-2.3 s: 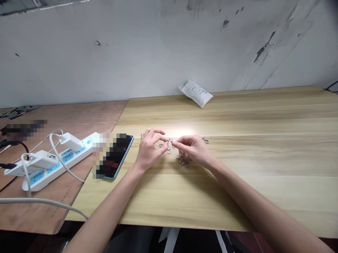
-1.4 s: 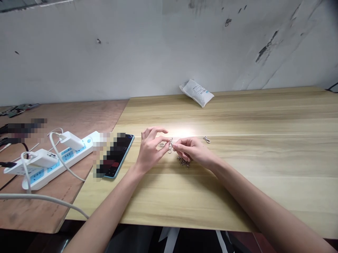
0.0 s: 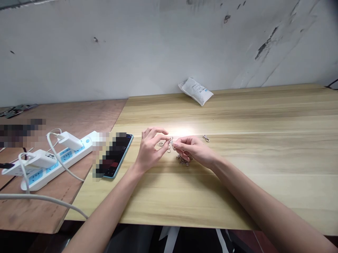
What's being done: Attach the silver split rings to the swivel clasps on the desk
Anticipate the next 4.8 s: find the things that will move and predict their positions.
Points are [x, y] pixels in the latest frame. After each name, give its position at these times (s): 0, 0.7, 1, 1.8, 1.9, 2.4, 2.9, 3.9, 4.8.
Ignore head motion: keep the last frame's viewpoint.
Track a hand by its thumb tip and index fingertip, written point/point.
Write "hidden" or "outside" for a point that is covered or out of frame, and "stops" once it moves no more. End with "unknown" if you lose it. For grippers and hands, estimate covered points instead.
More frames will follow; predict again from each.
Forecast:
left hand: [168, 140]/[170, 142] [169, 141]/[171, 142] [169, 142]/[171, 142] [169, 145]/[170, 147] [169, 146]/[171, 148] [170, 145]/[171, 147] [170, 141]/[171, 141] [170, 144]/[171, 145] [170, 144]/[172, 144]
right hand: [174, 143]/[178, 153] [174, 144]/[179, 153] [174, 145]/[178, 154] [175, 141]/[178, 143] [175, 141]/[176, 144] [174, 142]/[172, 146] stops

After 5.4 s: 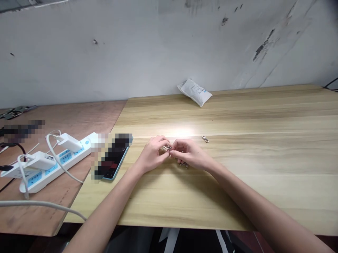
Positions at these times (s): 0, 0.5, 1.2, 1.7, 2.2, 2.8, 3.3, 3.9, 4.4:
silver swivel clasp: [170, 149] [171, 145] [174, 140] [174, 143] [173, 147] [176, 141] [175, 143] [173, 143] [172, 141]
silver split ring: [168, 149] [169, 146] [171, 144] [172, 144] [171, 146] [166, 137] [172, 140] [170, 141] [168, 137]
left hand: [170, 151]/[172, 152] [169, 148]/[171, 149] [169, 145]/[171, 146] [173, 146]/[172, 148] [173, 150]/[174, 150] [167, 139]/[166, 140] [170, 143]/[170, 144] [169, 141]/[169, 142] [167, 138]/[166, 139]
right hand: [169, 153]/[173, 156] [171, 149]/[171, 151] [172, 145]/[176, 146] [173, 145]/[176, 146] [174, 147]/[174, 148] [173, 144]/[176, 155] [172, 147]/[179, 161] [173, 146]/[177, 160] [173, 144]/[171, 153]

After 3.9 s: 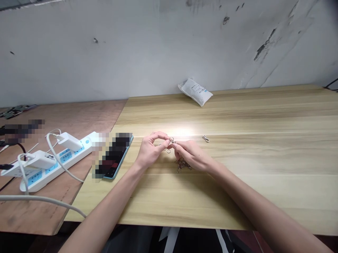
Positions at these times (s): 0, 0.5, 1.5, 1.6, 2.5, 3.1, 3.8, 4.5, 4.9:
left hand: [170, 141]/[169, 142] [168, 138]/[167, 138] [168, 138]/[168, 139] [168, 138]/[168, 139] [168, 140]/[167, 142] [171, 141]/[170, 143] [172, 145]/[177, 142] [173, 147]/[174, 147] [170, 145]/[171, 146]
right hand: [174, 145]/[177, 159] [173, 144]/[171, 152] [172, 143]/[174, 155] [172, 143]/[177, 156] [171, 145]/[176, 155] [175, 138]/[172, 143] [175, 140]/[174, 146] [178, 142]/[181, 150] [179, 137]/[176, 143]

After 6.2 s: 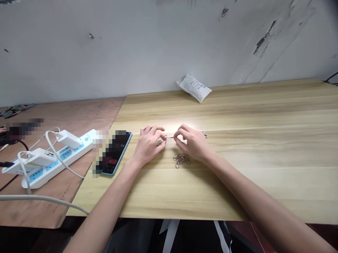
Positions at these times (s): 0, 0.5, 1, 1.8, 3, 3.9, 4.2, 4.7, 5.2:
silver swivel clasp: [172, 138] [171, 139] [171, 140] [170, 142] [174, 139] [174, 136] [173, 139] [174, 140] [183, 127]
silver split ring: [166, 138] [168, 140] [169, 143] [168, 144] [171, 142] [170, 137] [169, 139] [170, 140] [179, 127]
left hand: [164, 140]/[165, 141] [166, 142]/[166, 143] [167, 143]/[167, 145] [166, 144]/[167, 146] [171, 144]/[174, 138] [169, 141]/[171, 136] [168, 139]/[168, 141] [168, 141]/[169, 142] [165, 136]/[166, 132]
right hand: [177, 138]/[176, 139] [176, 138]/[174, 140] [174, 138]/[172, 141] [174, 140]/[172, 143] [175, 138]/[174, 141] [178, 136]/[176, 139] [177, 138]/[175, 141] [180, 138]/[177, 142] [185, 128]/[184, 130]

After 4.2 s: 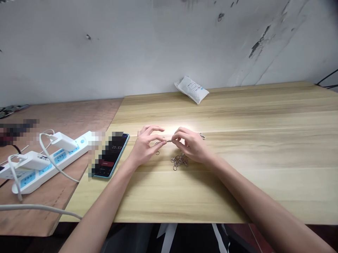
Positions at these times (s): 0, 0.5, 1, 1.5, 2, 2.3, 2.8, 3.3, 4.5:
silver swivel clasp: [170, 141] [171, 142] [180, 130] [179, 132] stops
silver split ring: [166, 141] [167, 142] [177, 129] [176, 133] [176, 133] hidden hidden hidden hidden
silver swivel clasp: hidden hidden [177, 143] [176, 142] [173, 141] [170, 136] [168, 137] [169, 139] [171, 141]
left hand: [165, 142]/[165, 143] [165, 143]/[166, 144] [162, 138]/[164, 134] [163, 139]/[162, 142] [163, 140]/[164, 139] [167, 141]/[169, 138] [168, 140]/[167, 139] [169, 140]/[169, 143] [163, 144]/[163, 146]
right hand: [175, 140]/[172, 143] [178, 140]/[175, 144] [183, 130]/[182, 132] [179, 142]/[180, 145] [176, 144]/[176, 145] [171, 138]/[170, 140] [168, 140]/[168, 139] [169, 140]/[172, 141] [174, 140]/[173, 143]

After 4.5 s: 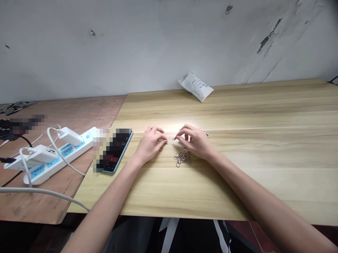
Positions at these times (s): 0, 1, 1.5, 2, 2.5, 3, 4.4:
silver swivel clasp: [175, 138] [173, 140] [173, 141] [172, 141] [171, 142] [172, 136] [183, 132]
silver split ring: [167, 141] [169, 142] [169, 143] [170, 143] [169, 144] [168, 132] [179, 132]
left hand: [166, 141]/[167, 142] [167, 141]/[166, 143] [168, 142]/[167, 145] [168, 143]/[167, 145] [167, 141]/[166, 144] [167, 132]/[167, 134] [164, 143]/[164, 143]
right hand: [178, 137]/[177, 140] [178, 139]/[178, 142] [178, 139]/[176, 143] [178, 138]/[176, 143] [180, 139]/[180, 145] [174, 137]/[174, 141] [187, 135]/[183, 133]

